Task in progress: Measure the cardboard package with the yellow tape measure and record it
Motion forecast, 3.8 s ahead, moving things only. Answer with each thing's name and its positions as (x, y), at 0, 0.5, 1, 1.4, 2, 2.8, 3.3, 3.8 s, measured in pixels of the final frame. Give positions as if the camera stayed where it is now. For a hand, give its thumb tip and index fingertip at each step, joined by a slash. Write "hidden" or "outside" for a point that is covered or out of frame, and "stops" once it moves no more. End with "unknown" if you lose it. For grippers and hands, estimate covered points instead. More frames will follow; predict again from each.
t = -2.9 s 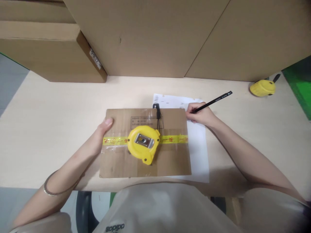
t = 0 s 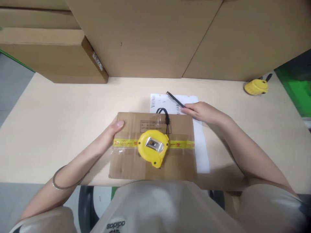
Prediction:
yellow tape measure with metal clip: (154, 147) (154, 147) (153, 144) (128, 134) (229, 136) (127, 139) (186, 171) (177, 109)
black pen: (177, 101) (167, 110) stops
left hand: (127, 119)/(135, 117) (124, 118)/(129, 116) (106, 122)/(135, 123) (101, 122)/(133, 114) (125, 138)/(134, 125) unknown
right hand: (181, 110)/(192, 115) (173, 113)/(170, 102) (148, 162)/(139, 135) (118, 152)/(121, 131) (211, 144)/(215, 133) (127, 155)/(111, 139) (191, 178)/(173, 176) (178, 112)/(163, 104)

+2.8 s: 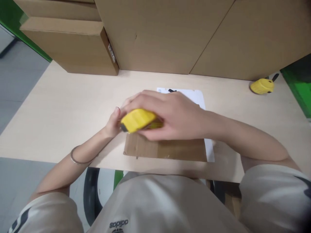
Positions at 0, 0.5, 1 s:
yellow tape measure with metal clip: (139, 120) (192, 154) (186, 98)
right hand: (141, 131)/(126, 117) (198, 157)/(182, 153) (188, 99)/(174, 91)

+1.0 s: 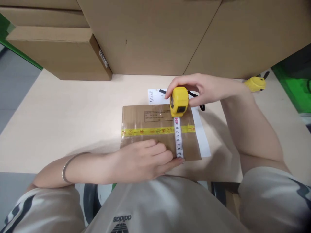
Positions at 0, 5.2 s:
small cardboard package with yellow tape: (159, 131) (166, 140)
yellow tape measure with metal clip: (179, 102) (171, 144)
black pen: (169, 95) (175, 99)
left hand: (168, 165)/(182, 159) (132, 118)/(138, 113)
right hand: (181, 104)/(166, 96) (181, 103)/(188, 104)

